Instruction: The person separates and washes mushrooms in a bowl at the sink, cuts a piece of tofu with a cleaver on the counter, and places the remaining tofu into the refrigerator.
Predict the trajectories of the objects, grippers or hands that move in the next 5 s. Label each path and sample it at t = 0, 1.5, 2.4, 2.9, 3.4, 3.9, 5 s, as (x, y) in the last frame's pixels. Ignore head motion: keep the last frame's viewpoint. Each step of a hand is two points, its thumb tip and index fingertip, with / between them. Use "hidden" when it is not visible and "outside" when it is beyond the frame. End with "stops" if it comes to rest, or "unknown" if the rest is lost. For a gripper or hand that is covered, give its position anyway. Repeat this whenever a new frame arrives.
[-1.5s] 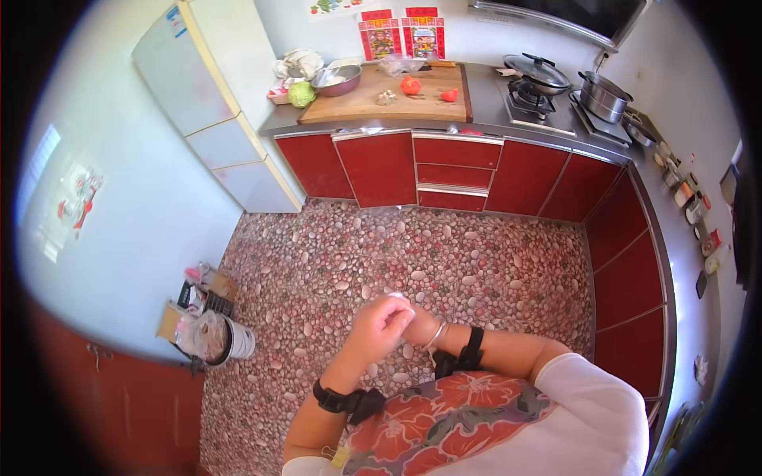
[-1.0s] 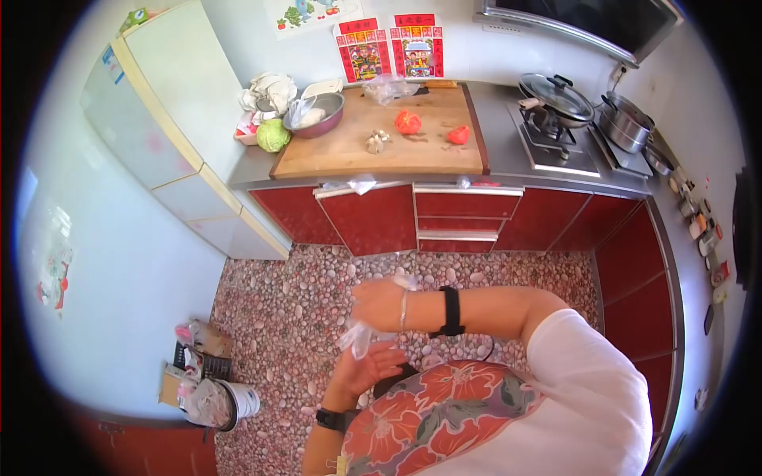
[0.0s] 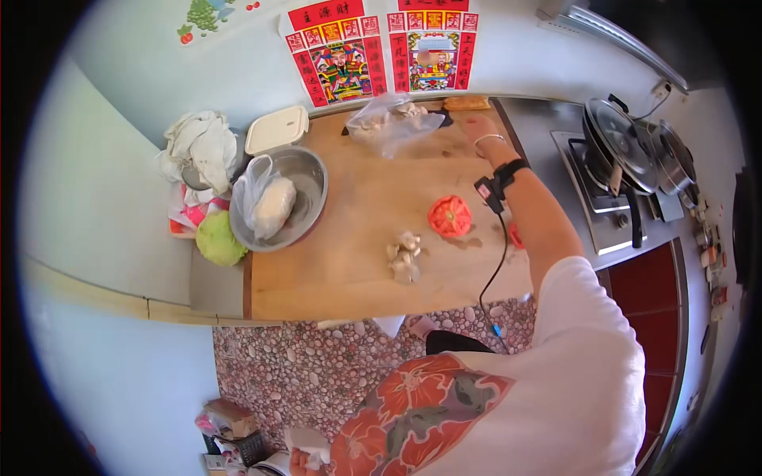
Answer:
white plastic bag of tofu: (310, 445) (330, 456) outside outside (147, 474) (121, 430) (115, 409)
clear plastic bag of mushrooms: (392, 123) (353, 109) outside (160, 470) (140, 457) (134, 437) (128, 420)
upper refrigerator door: (83, 312) (83, 312) (83, 312) (83, 312) (83, 312) (83, 312) (71, 298)
left hand: (302, 436)/(302, 437) (308, 450)/(312, 449) outside outside outside (125, 432)/(126, 432) (115, 414)/(117, 418)
right hand: (459, 128)/(462, 127) (336, 82)/(333, 76) outside (148, 468)/(149, 473) (116, 438)/(118, 439) (121, 429)/(122, 427) (98, 368)/(97, 365)

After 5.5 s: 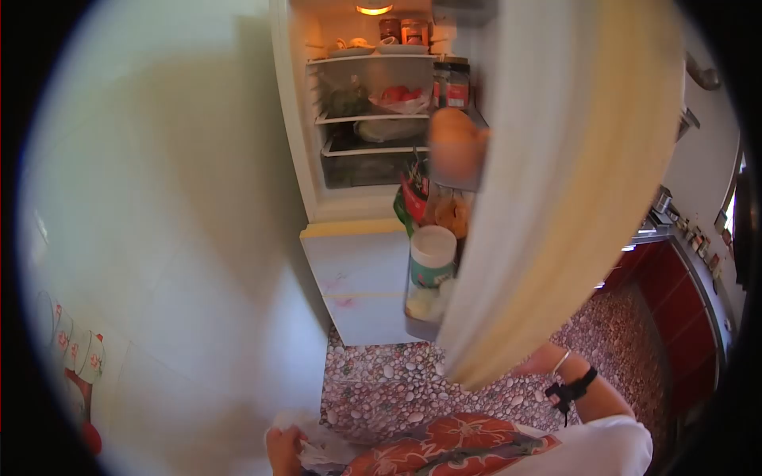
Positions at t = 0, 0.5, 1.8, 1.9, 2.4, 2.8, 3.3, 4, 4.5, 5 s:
white plastic bag of tofu: (293, 426) (414, 395) (428, 175) (429, 164) (393, 113) (375, 107) (396, 117) (417, 104) (414, 120) (405, 132)
clear plastic bag of mushrooms: (325, 451) (401, 431) hidden hidden hidden hidden (359, 144) (389, 137) (369, 132) (357, 133)
upper refrigerator door: (548, 190) (563, 168) stops
bagged pale green vegetable: (391, 130) (391, 130) (391, 130) (391, 130) (391, 130) (387, 125) (421, 132) hidden hidden (425, 131)
left hand: (299, 433)/(301, 438) (390, 396)/(387, 397) (434, 164)/(433, 162) (433, 156)/(433, 153) (379, 122)/(380, 120) (354, 115)/(355, 115) (376, 106)/(377, 105) (415, 82)/(414, 83) (413, 112)/(413, 111) (399, 125)/(402, 121)
right hand: (509, 376)/(501, 349) (545, 386)/(548, 369) (435, 176)/(436, 172) (439, 167)/(439, 158) (415, 149)/(414, 142) (358, 136)/(358, 127) (423, 132)/(427, 126) (390, 143)/(401, 132) (374, 138)/(377, 127) (390, 171)/(393, 164)

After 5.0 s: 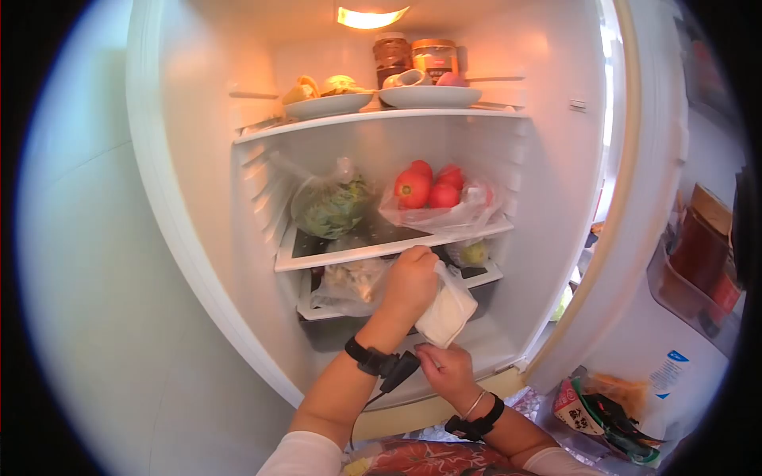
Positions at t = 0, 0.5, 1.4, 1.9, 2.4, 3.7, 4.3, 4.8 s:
white plastic bag of tofu: (445, 309) (448, 292) (418, 261) (419, 255) (452, 302) hidden hidden hidden
upper refrigerator door: (673, 292) (673, 292) (673, 292) (673, 292) (654, 293) (537, 350) hidden hidden
left hand: (431, 271)/(437, 263) (430, 253)/(435, 241) (417, 289)/(423, 273) (426, 269)/(425, 255) (406, 455)/(409, 448) outside (504, 448)/(508, 438) (655, 439)/(658, 433)
right hand: (415, 363)/(419, 348) (438, 325)/(462, 297) (420, 282)/(435, 261) (444, 385)/(446, 371) (631, 459)/(627, 457) outside outside unknown

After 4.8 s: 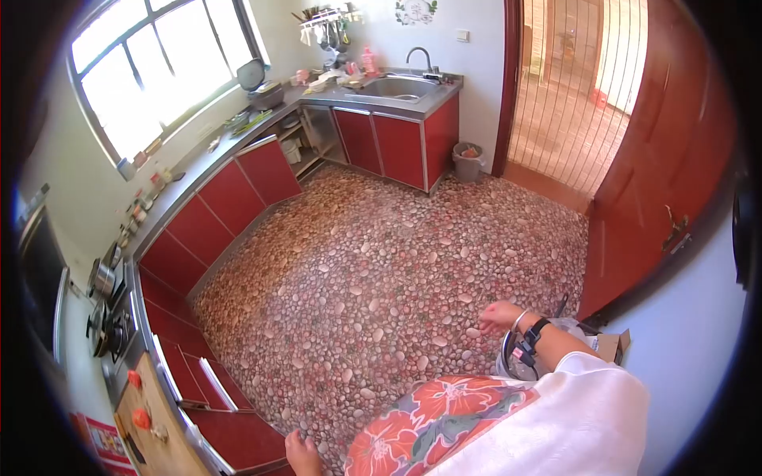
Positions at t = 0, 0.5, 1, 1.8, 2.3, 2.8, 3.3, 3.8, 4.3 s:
cleaver with wooden handle: hidden (351, 85) (351, 85) (351, 85) (351, 81) (375, 79) (409, 77) (410, 79) (410, 92)
cut piece of tofu: hidden hidden (354, 81) (354, 81) (353, 80) (374, 74) (407, 70) (415, 83) (378, 96)
left hand: (310, 438)/(299, 429) (253, 310)/(245, 306) (323, 129)/(323, 124) (306, 121)/(306, 121) (304, 109)/(304, 109) (323, 94)/(324, 93) (395, 68)/(400, 62) (409, 72)/(414, 74) (376, 78)/(382, 80)
right hand: (478, 317)/(480, 324) (410, 212)/(411, 219) (426, 150)/(426, 155) (363, 82)/(365, 80) (355, 85)/(358, 85) (377, 81)/(380, 81) (410, 76)/(412, 75) (416, 72)/(419, 72) (411, 83)/(415, 83)

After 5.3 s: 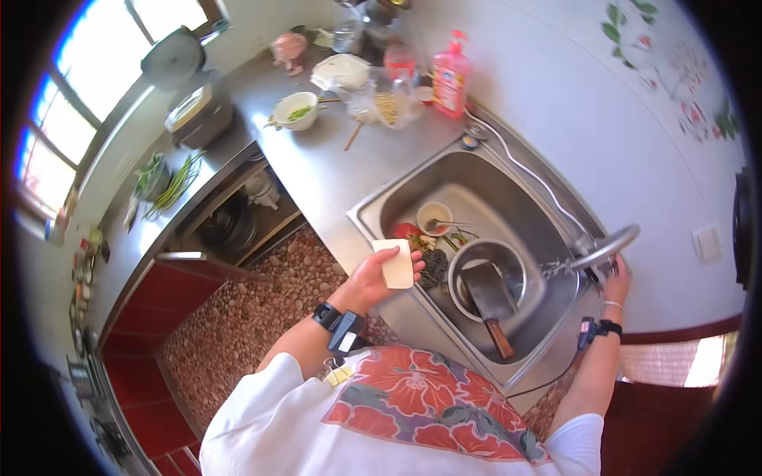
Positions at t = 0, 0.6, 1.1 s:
cut piece of tofu: (394, 263) (252, 235) (189, 355)
left hand: (398, 248)/(411, 245) (269, 222)/(284, 214) (194, 342)/(197, 332)
right hand: (609, 269)/(615, 254) (573, 338)/(579, 331) (356, 281)/(355, 277)

